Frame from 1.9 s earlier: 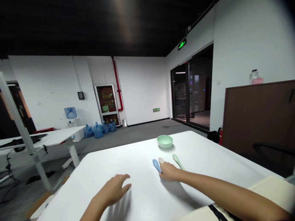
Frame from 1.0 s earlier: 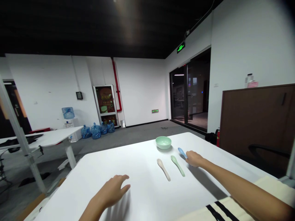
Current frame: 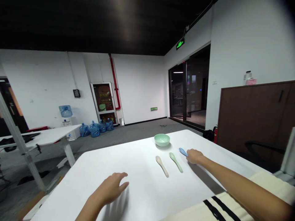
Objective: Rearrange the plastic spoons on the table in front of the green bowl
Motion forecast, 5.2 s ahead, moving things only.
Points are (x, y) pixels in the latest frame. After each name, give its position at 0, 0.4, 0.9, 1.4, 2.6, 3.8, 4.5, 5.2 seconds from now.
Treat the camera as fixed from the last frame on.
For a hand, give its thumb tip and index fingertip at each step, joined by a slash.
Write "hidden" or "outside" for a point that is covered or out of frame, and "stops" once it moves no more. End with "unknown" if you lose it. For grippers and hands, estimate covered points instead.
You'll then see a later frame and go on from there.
right hand: (189, 158)/(189, 157) (182, 152)/(185, 153) (169, 156)/(169, 149) (171, 156)/(171, 149) (172, 160)/(174, 157) (172, 163)/(177, 164) (172, 165)/(173, 161) (173, 167)/(172, 162)

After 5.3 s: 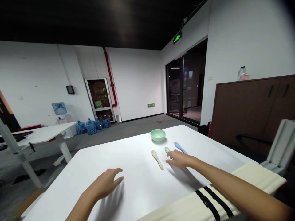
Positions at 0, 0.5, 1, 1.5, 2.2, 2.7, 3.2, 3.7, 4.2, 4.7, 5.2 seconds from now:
beige plastic spoon: (158, 160) (158, 160) (158, 160) (158, 160) (158, 160) (158, 160) (158, 158) (156, 153) (154, 152) (155, 158) (155, 160)
right hand: (167, 161)/(167, 157) (167, 161)/(167, 157) (167, 162)/(167, 157) (168, 162)/(168, 157) (167, 161)/(167, 157) (156, 159)/(162, 159) (160, 165)/(161, 162) (160, 158)/(161, 158) (160, 156)/(159, 155) (157, 158)/(159, 156) (157, 166)/(160, 165)

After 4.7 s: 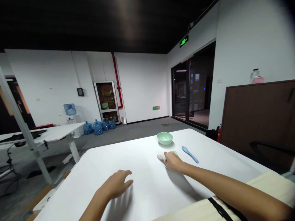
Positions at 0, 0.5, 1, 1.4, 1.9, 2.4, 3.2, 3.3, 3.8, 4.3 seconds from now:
beige plastic spoon: (163, 161) (163, 163) (162, 163) (164, 165) (164, 165) (163, 163) (165, 137) (165, 138) (165, 139) (167, 141)
right hand: (165, 161)/(167, 159) (165, 169)/(168, 169) (163, 165)/(168, 165) (168, 161)/(172, 158) (168, 161)/(172, 161) (165, 170)/(168, 168) (166, 137)/(169, 137) (166, 137)/(168, 137) (165, 137)/(168, 138) (169, 147)/(170, 143)

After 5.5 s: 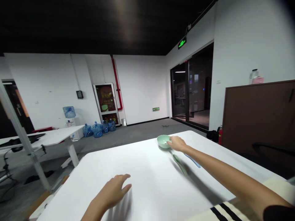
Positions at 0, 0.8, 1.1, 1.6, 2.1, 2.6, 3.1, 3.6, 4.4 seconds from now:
beige plastic spoon: (167, 144) (166, 142) (165, 136) (173, 161) (176, 166) (177, 165) (178, 169) stops
green plastic spoon: (180, 164) (180, 164) (180, 164) (180, 164) (180, 164) (180, 164) (183, 164) (168, 162) (160, 171)
right hand: (168, 142)/(170, 142) (166, 142)/(168, 140) (168, 139)/(171, 143) (177, 165)/(181, 171) (177, 170)/(178, 167) (177, 168)/(179, 166) (183, 165)/(184, 164) (169, 163)/(172, 166) (161, 172)/(163, 173)

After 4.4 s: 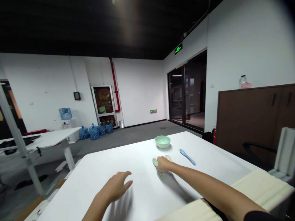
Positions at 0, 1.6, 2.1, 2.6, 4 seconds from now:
right hand: (159, 169)/(161, 170) (173, 160)/(173, 153) (170, 158)/(175, 157) unknown

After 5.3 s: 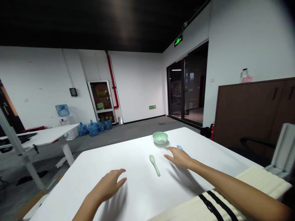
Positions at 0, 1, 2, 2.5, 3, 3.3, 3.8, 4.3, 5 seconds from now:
blue plastic spoon: (181, 149) (181, 149) (181, 149) (181, 149) (181, 149) (185, 150) (174, 155) (174, 157) (172, 154)
beige plastic spoon: (164, 141) hidden (181, 141) (189, 148) stops
right hand: (166, 155)/(166, 148) (160, 139)/(163, 137) (185, 146)/(188, 149) (191, 152)/(192, 151) (187, 149)/(191, 150) (187, 155)/(185, 150) (175, 159)/(178, 159) (173, 152)/(178, 155) (169, 157)/(168, 147)

